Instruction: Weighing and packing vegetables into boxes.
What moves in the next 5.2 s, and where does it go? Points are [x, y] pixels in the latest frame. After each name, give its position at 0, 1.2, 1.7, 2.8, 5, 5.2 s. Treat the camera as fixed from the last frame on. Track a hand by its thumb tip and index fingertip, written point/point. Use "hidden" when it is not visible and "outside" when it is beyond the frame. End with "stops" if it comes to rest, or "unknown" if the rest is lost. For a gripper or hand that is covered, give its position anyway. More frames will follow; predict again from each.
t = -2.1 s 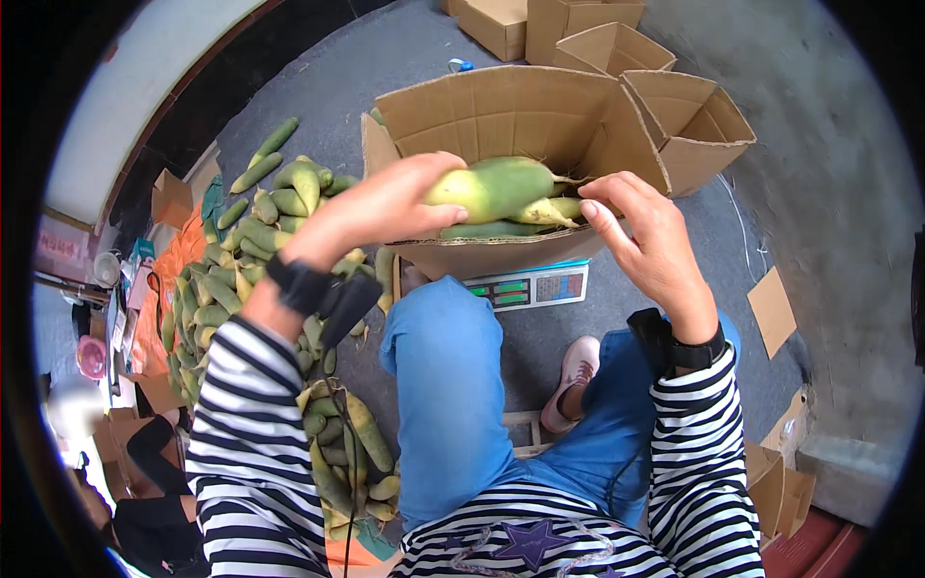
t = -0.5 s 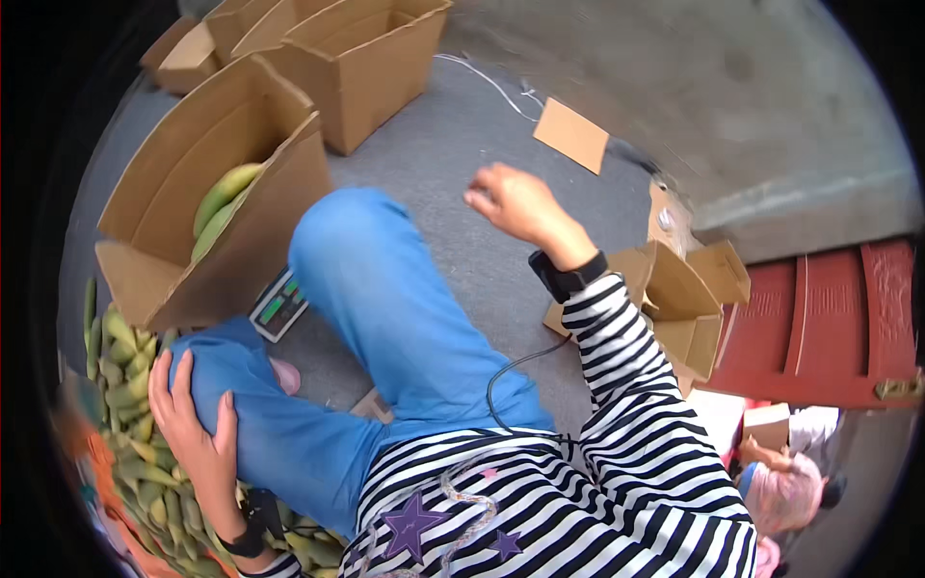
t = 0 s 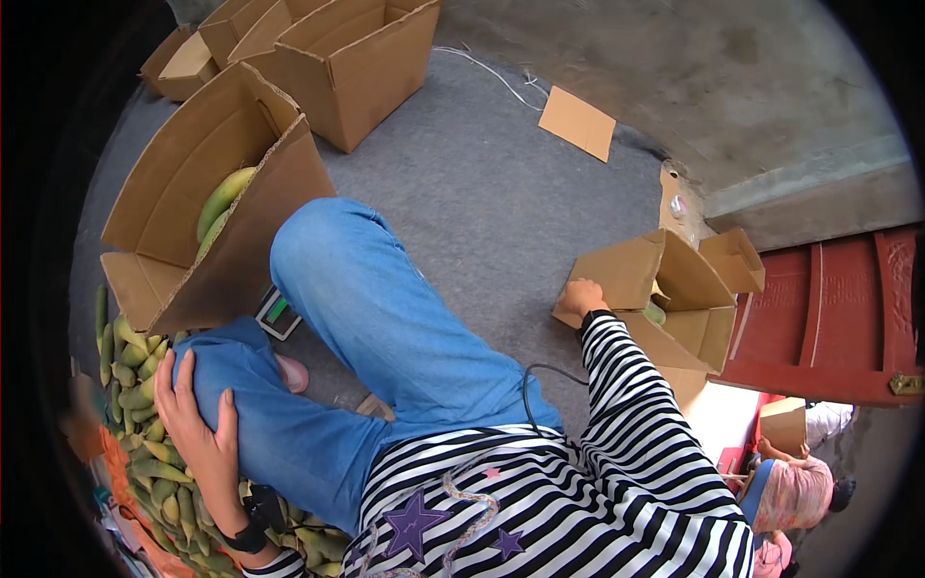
open cardboard box of radishes: [210, 199] [210, 199] [210, 199] [208, 196] [553, 317] [582, 329]
cardboard box with open flaps: [650, 311] [664, 307] [603, 334] hidden hidden hidden
left hand: [212, 395]/[184, 353] [238, 383]/[197, 351] [140, 371]/[138, 365] [138, 298]/[147, 299] [250, 427]/[211, 391] [260, 414]/[221, 379]
right hand: [559, 300]/[568, 292] [619, 270]/[623, 267] [410, 108]/[423, 118] [298, 111]/[319, 108] [519, 305]/[522, 284] [558, 327]/[569, 308]

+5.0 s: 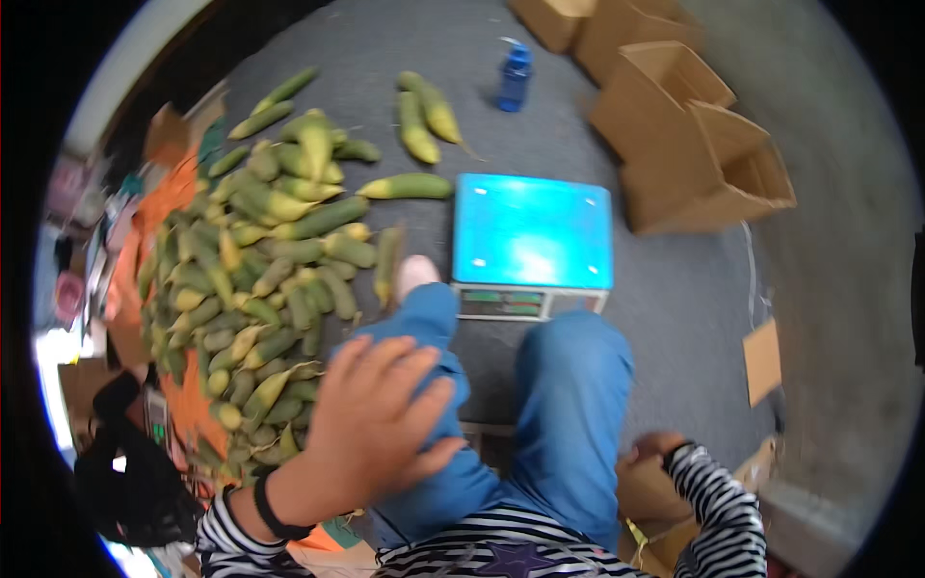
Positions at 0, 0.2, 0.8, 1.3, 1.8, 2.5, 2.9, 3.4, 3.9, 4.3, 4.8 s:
open cardboard box of radishes: [658, 506] [650, 517] [655, 529] [655, 529] [655, 529] [655, 529] [655, 529] hidden hidden hidden hidden
tall open cardboard box: [708, 171] [708, 171] [708, 171] [702, 172] [721, 301] [630, 154] [563, 172] [561, 183] stops
left hand: [440, 441]/[442, 385] [471, 446]/[468, 390] [463, 433]/[467, 377] [450, 432]/[445, 380] [466, 426]/[460, 380] [453, 425]/[441, 383] [458, 425]/[443, 382] [464, 418]/[449, 378] [403, 467]/[385, 416] [334, 437]/[323, 429] [281, 394]/[273, 383]
right hand: [625, 460]/[637, 445] [623, 490]/[638, 482] [666, 409]/[677, 396] [736, 218]/[741, 206] [734, 346]/[737, 332] [686, 246]/[689, 224] [584, 245]/[584, 214] outside [753, 402]/[764, 389] [738, 378]/[750, 362] [761, 434]/[756, 413]

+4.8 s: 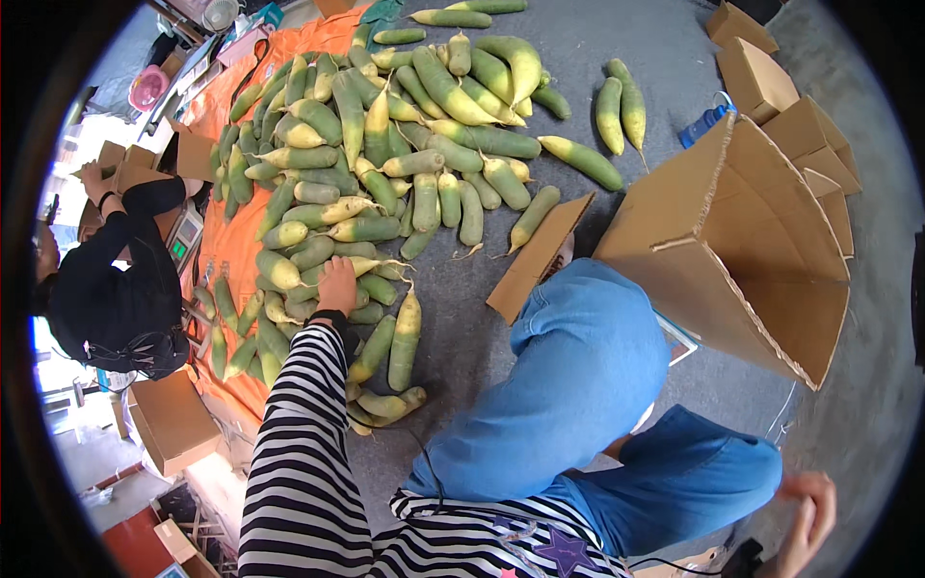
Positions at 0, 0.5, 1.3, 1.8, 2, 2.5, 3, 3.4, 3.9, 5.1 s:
green radish with long root: [344, 269] [346, 287] [791, 253] [688, 266] [685, 278] [665, 264] stops
thick green and yellow radish: [405, 340] [405, 340] [405, 340] [405, 340] [405, 340] [405, 340] [405, 340] [405, 327] [422, 316] [715, 281]
left hand: [346, 280]/[344, 266] [355, 295]/[348, 273] [769, 273]/[787, 230] [665, 269]/[663, 245] [667, 275]/[668, 256] [667, 212]/[657, 188] [292, 262]/[328, 270] [413, 343]/[389, 339] [427, 329]/[411, 317] [681, 259]/[682, 241]
right hand: [805, 500]/[804, 486] [815, 352]/[822, 325] [737, 342]/[744, 343] [714, 349]/[718, 344] [714, 351]/[718, 343] [739, 338]/[750, 332] [753, 334]/[760, 325] [755, 336]/[765, 327] [747, 338]/[760, 328] [709, 351]/[715, 346]

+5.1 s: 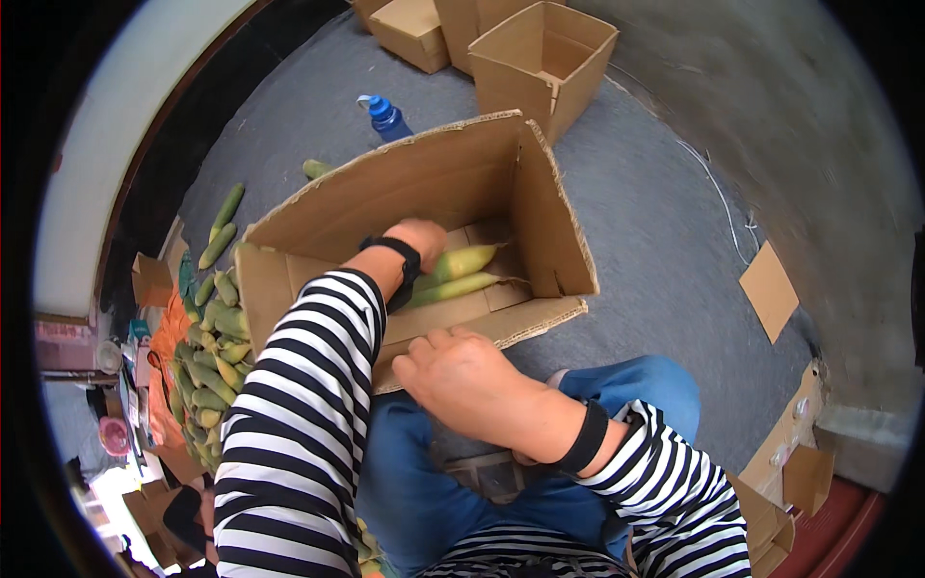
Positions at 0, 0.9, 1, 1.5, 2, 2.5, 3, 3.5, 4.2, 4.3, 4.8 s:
thick green and yellow radish: [455, 264] [410, 268] stops
long green radish: [342, 527] [342, 527] [342, 527] [344, 515] [221, 448] [420, 278] hidden hidden hidden hidden hidden
green radish with yellow tip: [358, 501] [358, 501] [358, 501] [358, 501] [358, 501] [358, 501] [358, 501] [358, 501] [374, 473] [357, 462] [384, 203]
left hand: [429, 274]/[424, 255] [309, 490]/[309, 497] [334, 507]/[328, 514] [368, 520]/[363, 524] [281, 469]/[252, 436] [383, 310]/[381, 273] [233, 394]/[222, 362] [369, 519]/[355, 513] [385, 488]/[367, 483] [370, 475]/[354, 469] [311, 325]/[281, 265]
right hand: [423, 379]/[422, 371] [409, 315]/[423, 293] [411, 306]/[429, 287] [411, 308]/[436, 293] [399, 337]/[429, 316] [394, 357]/[431, 331] [409, 347]/[437, 326] [405, 326]/[431, 307] [415, 324]/[434, 309] [406, 333]/[427, 314] [397, 348]/[430, 323]

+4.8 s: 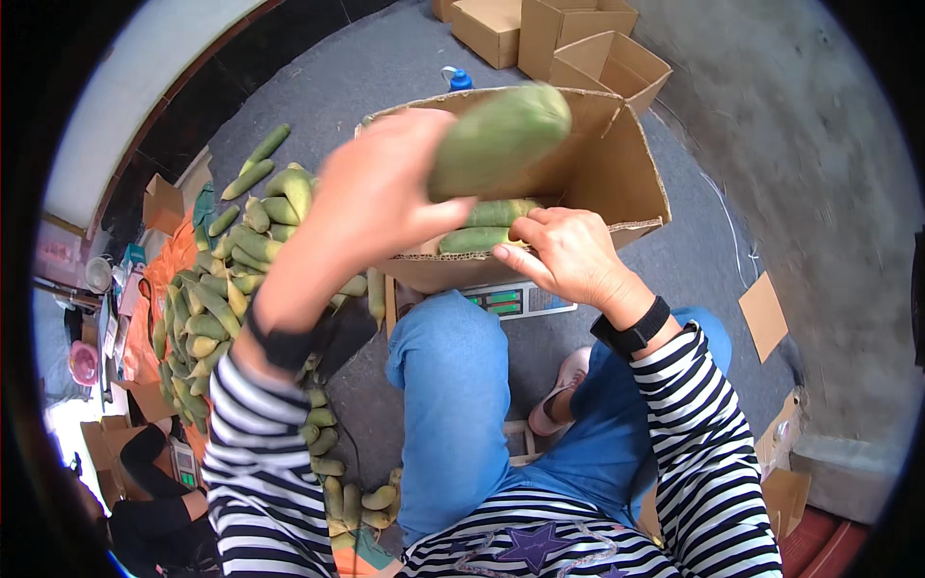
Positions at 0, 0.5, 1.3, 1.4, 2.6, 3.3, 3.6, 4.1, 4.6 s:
green radish with yellow tip: [499, 140] [512, 201] stops
slender green radish: hidden hidden [391, 501] [389, 500] [376, 394] [478, 163] [476, 222] stops
curved pale green radish: hidden hidden [408, 481] [407, 480] [346, 401] stops
left hand: [448, 196]/[445, 134] [310, 371]/[294, 356] [418, 490]/[400, 477] [416, 488]/[398, 475] [386, 418]/[367, 418] [436, 217]/[433, 168] [466, 174]/[464, 143] [329, 406]/[321, 404] [322, 343]/[305, 349]
right hand: [500, 250]/[526, 241] [517, 237]/[530, 226] [541, 207]/[554, 204] [542, 208]/[555, 206] [524, 224]/[537, 224] [505, 244]/[534, 241] [508, 239]/[529, 231] [530, 212]/[536, 222] [547, 196]/[554, 208]

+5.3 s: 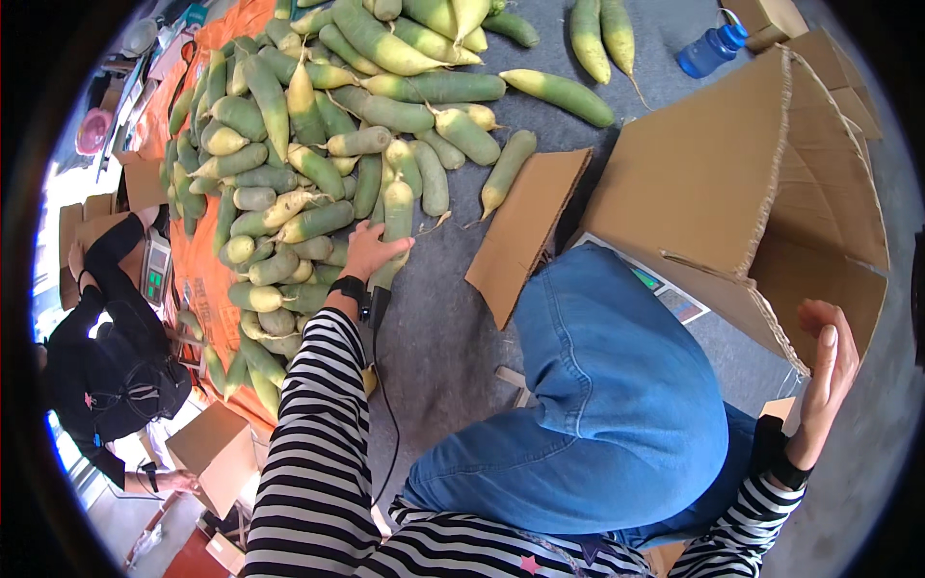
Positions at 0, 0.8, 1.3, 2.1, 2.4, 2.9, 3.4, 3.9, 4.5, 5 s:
curved pale green radish: [389, 282] [389, 282] [389, 282] [389, 282] [389, 282] [389, 271] [388, 279] [388, 279] [388, 262] [393, 242]
tapered green radish: [397, 214] [886, 420] [817, 283] hidden hidden hidden hidden hidden hidden [740, 306]
green radish: [380, 238] [281, 539] hidden hidden hidden hidden hidden hidden hidden [704, 235]
short dark green radish: [315, 221] [315, 221] [315, 221] [315, 221] [315, 221] [315, 221] [323, 218] [324, 222] [411, 278] [438, 283]
left hand: [410, 245]/[386, 225] [455, 569]/[428, 394] [771, 280]/[761, 221] [428, 255]/[413, 219] [413, 273]/[396, 253] [397, 299]/[375, 278] [323, 236]/[318, 218] [327, 222]/[321, 206] [421, 294]/[397, 273] [439, 289]/[395, 243]
right hand: [830, 322]/[809, 313] [800, 313]/[792, 313] [786, 318]/[774, 316] [798, 317]/[785, 316] [802, 319]/[787, 315] [814, 322]/[794, 318] [817, 325]/[796, 320] [814, 334]/[795, 326] [814, 331]/[793, 326] [796, 330]/[786, 323]

